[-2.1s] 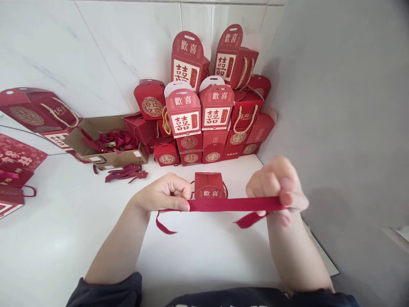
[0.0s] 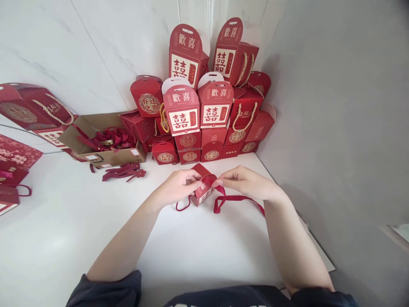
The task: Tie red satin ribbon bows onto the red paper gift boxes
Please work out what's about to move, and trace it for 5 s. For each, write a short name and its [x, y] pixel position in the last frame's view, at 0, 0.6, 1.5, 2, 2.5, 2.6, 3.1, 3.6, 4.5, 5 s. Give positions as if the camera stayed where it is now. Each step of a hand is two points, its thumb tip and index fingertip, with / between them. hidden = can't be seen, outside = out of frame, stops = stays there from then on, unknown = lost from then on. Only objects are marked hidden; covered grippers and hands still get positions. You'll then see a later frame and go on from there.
red satin ribbon: [233, 198] [228, 196] [213, 194] [215, 198] [216, 198] [216, 199] [216, 199] [217, 199] [217, 190] [217, 185]
left hand: [205, 183]/[206, 183] [208, 178]/[208, 185] [191, 173]/[193, 169] [192, 178]/[194, 178] [194, 170]/[196, 173] [195, 170]/[195, 173] [195, 177]/[198, 169] [196, 176]/[198, 169] unknown
right hand: [218, 182]/[219, 194] [214, 183]/[217, 197] [200, 170]/[197, 176] [199, 172]/[196, 178] [199, 174]/[195, 179] [199, 174]/[195, 179] [200, 172]/[202, 180] [200, 173]/[197, 179] [230, 166]/[226, 170] [221, 193]/[219, 192]

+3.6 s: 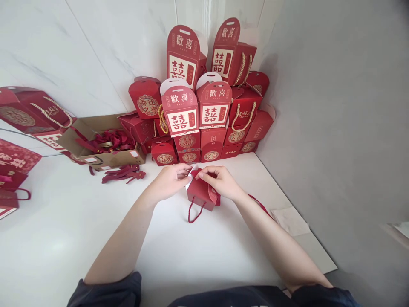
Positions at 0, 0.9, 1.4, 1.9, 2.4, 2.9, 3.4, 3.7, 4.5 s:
red satin ribbon: [217, 200] [217, 191] [217, 186] [212, 181] [201, 174] [202, 178] [215, 176] [213, 175] [201, 178]
right hand: [200, 174]/[197, 180] [230, 166]/[226, 170] [221, 194]/[220, 193] [216, 185]/[219, 187] [234, 165]/[230, 164] [259, 141]/[267, 133] [247, 144]/[258, 122] [260, 137]/[276, 114] [252, 137]/[255, 126]

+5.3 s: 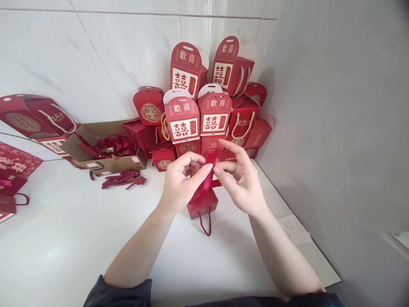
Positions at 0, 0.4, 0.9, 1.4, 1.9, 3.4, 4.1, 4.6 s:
small red gift box with cord handles: [203, 201] [202, 202] [205, 201] [210, 205] [210, 205] [211, 204] [216, 201] [210, 205]
red satin ribbon: [206, 181] [204, 184] [212, 170] [215, 169] [217, 168] [214, 187] [208, 197] [208, 194]
left hand: [213, 166]/[206, 167] [211, 169]/[206, 172] [196, 200]/[210, 177] [209, 209]/[218, 189] [210, 207]/[216, 197] [212, 199]/[217, 199] [212, 198]/[207, 204] [211, 202]/[210, 204]
right hand: [214, 169]/[220, 142] [211, 175]/[217, 144] [224, 150]/[236, 119] [224, 145]/[239, 115] [225, 146]/[240, 115] [220, 184]/[219, 187] [184, 216]/[185, 224] [210, 183]/[210, 190]

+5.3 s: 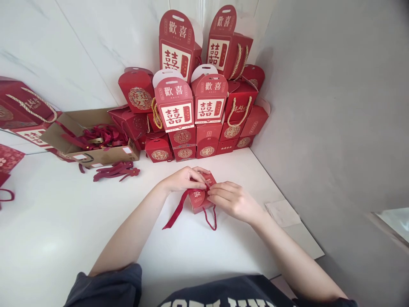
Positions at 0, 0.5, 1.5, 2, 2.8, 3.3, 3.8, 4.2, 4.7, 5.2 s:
red satin ribbon: [204, 189] [208, 189] [204, 188] [204, 187] [201, 188] [214, 178] [208, 183] [211, 182] [202, 184] [201, 185]
left hand: [206, 188]/[208, 190] [202, 186]/[204, 189] [199, 184]/[203, 185] [199, 183]/[203, 185] [199, 184]/[203, 185] [199, 184]/[203, 185] [201, 184]/[204, 185] [200, 184]/[204, 185] [194, 182]/[193, 177] [196, 182]/[185, 184]
right hand: [214, 201]/[209, 202] [209, 181]/[204, 180] [209, 181]/[202, 182] [211, 178]/[205, 174] [209, 180]/[205, 176] [241, 167]/[235, 160] [209, 170]/[208, 178] [210, 173]/[207, 185] [215, 182]/[219, 190] [209, 187]/[208, 186]

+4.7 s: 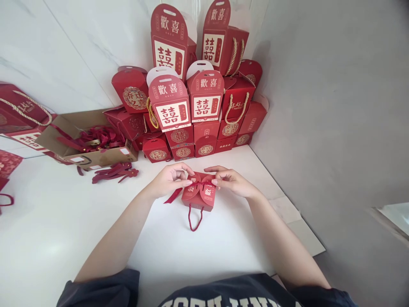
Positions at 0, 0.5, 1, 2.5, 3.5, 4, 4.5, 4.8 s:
left hand: [192, 182]/[192, 176] [194, 182]/[183, 184] [188, 191]/[180, 195] [181, 196]/[175, 198] [185, 203]/[183, 205] [195, 187]/[194, 190] [199, 193]/[200, 191] [199, 189]/[199, 191]
right hand: [214, 181]/[217, 189] [207, 187]/[207, 185] [210, 182]/[211, 190] [214, 182]/[219, 189] [213, 184]/[218, 188] [216, 186]/[217, 191] [203, 187]/[193, 187] [201, 186]/[196, 182]

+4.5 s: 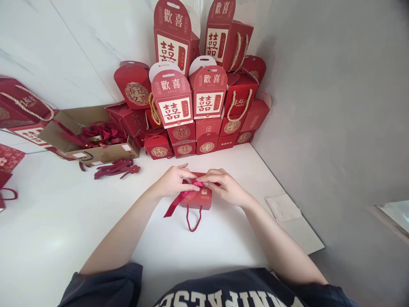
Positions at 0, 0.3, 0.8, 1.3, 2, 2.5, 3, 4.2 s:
left hand: [200, 189]/[201, 187] [200, 186]/[200, 187] [200, 186]/[193, 183] [199, 187]/[192, 184] [199, 188]/[193, 183] [195, 182]/[203, 179] [196, 182]/[199, 185] [193, 180]/[198, 179]

